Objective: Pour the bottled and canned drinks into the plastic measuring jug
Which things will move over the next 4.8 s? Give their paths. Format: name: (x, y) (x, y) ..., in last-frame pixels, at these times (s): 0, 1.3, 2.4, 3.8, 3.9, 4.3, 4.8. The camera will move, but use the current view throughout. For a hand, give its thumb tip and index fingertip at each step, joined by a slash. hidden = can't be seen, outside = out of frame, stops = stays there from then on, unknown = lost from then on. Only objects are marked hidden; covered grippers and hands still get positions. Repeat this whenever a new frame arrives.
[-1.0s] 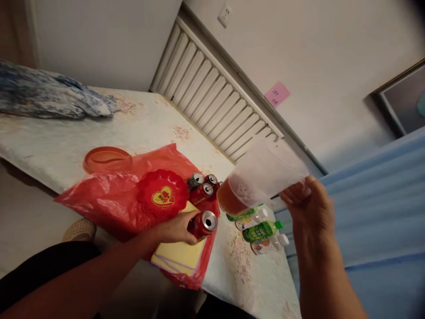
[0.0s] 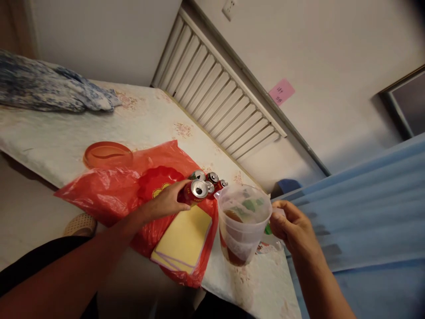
clear plastic measuring jug: (242, 224) (220, 200) stops
red drink can: (194, 192) (181, 186) stops
left hand: (188, 206)/(195, 183) (175, 197)/(182, 181) (175, 198)/(182, 181) stops
right hand: (272, 210)/(271, 211) (232, 182)/(232, 177) (228, 177)/(227, 174) stops

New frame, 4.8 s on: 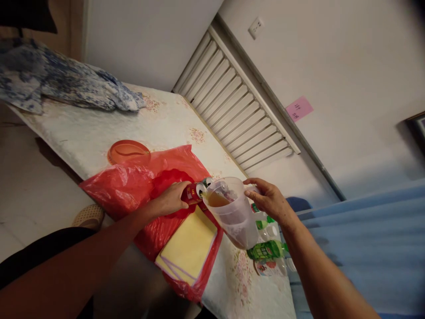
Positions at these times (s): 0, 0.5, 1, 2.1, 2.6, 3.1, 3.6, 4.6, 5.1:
clear plastic measuring jug: (232, 212) (233, 212) (232, 213) (231, 212) (230, 213) (235, 206) (214, 179) (200, 180) (200, 178)
red drink can: (193, 193) (194, 193) hidden (193, 194) (194, 194) (193, 187) (174, 162) (179, 200) (221, 247)
right hand: (243, 191)/(242, 186) (243, 191)/(242, 187) (243, 191)/(242, 187) (243, 193)/(242, 188) (245, 197)/(243, 191) (266, 188)/(265, 184) (251, 179)/(253, 189) (230, 195)/(226, 194) (218, 268)/(224, 236)

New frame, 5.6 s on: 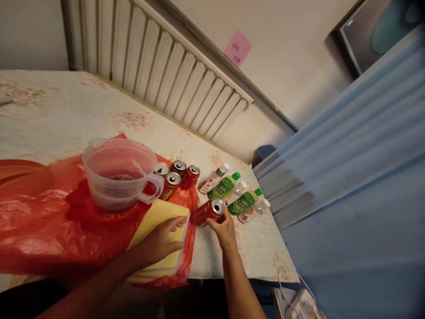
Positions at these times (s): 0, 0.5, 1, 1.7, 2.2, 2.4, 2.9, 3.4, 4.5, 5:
red drink can: (209, 212) (210, 198) (209, 196) (208, 194) stops
left hand: (182, 243)/(188, 219) (180, 243)/(188, 224) (177, 246)/(186, 227) (176, 246)/(184, 228) (175, 245)/(185, 229) (176, 245)/(185, 229) (177, 244)/(185, 229) (177, 245)/(186, 230) stops
right hand: (207, 219)/(213, 205) (208, 203)/(213, 196) (203, 206)/(209, 200) (202, 204)/(207, 198) stops

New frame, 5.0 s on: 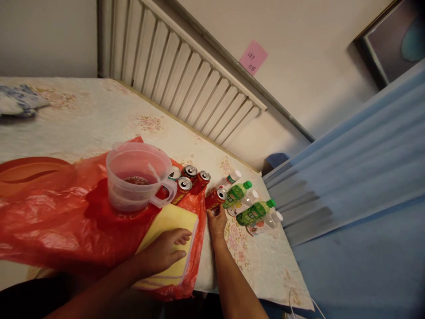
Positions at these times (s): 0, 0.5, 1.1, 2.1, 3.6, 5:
red drink can: (181, 190) (181, 190) (181, 190) (198, 188) (182, 229) outside
left hand: (181, 253)/(191, 236) (181, 253)/(191, 237) (181, 250)/(189, 238) (179, 241)/(183, 232) (179, 249)/(186, 218) outside/(225, 277)
right hand: (209, 209)/(214, 205) (210, 209)/(213, 205) (215, 213)/(222, 208) (194, 191)/(207, 179) (185, 248)/(202, 213) outside/(240, 272)

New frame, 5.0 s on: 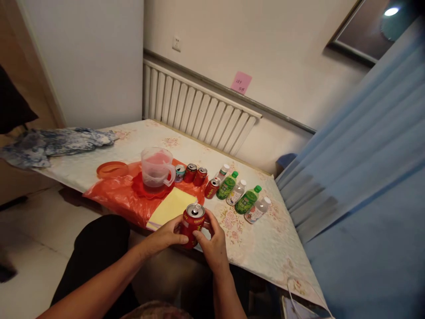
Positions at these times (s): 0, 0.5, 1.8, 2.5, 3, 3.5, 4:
red drink can: (191, 225) (187, 225) (187, 231) (185, 233) stops
left hand: (188, 240)/(197, 217) (184, 243)/(192, 216) (180, 247)/(191, 222) (178, 251)/(190, 222) (179, 252)/(190, 224) stops
right hand: (195, 232)/(202, 208) (198, 223)/(198, 212) (198, 226)/(200, 227) (197, 228)/(199, 228) stops

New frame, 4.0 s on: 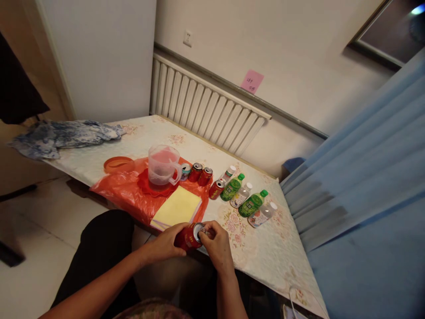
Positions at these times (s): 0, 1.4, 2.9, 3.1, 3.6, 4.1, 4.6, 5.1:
clear plastic measuring jug: (163, 166) (163, 166) (190, 175) (190, 175) (188, 178) (183, 175) stops
red drink can: (190, 236) (153, 210) (168, 171) stops
left hand: (182, 253)/(194, 227) (154, 220)/(155, 202) (167, 180)/(167, 167) (166, 179)/(168, 166) (166, 179)/(168, 168) stops
right hand: (201, 232)/(203, 232) (187, 181)/(188, 182) (206, 160)/(212, 173) (204, 160)/(211, 173) (199, 160)/(207, 170) (191, 156)/(202, 166) (187, 155)/(199, 164) (187, 154)/(200, 163)

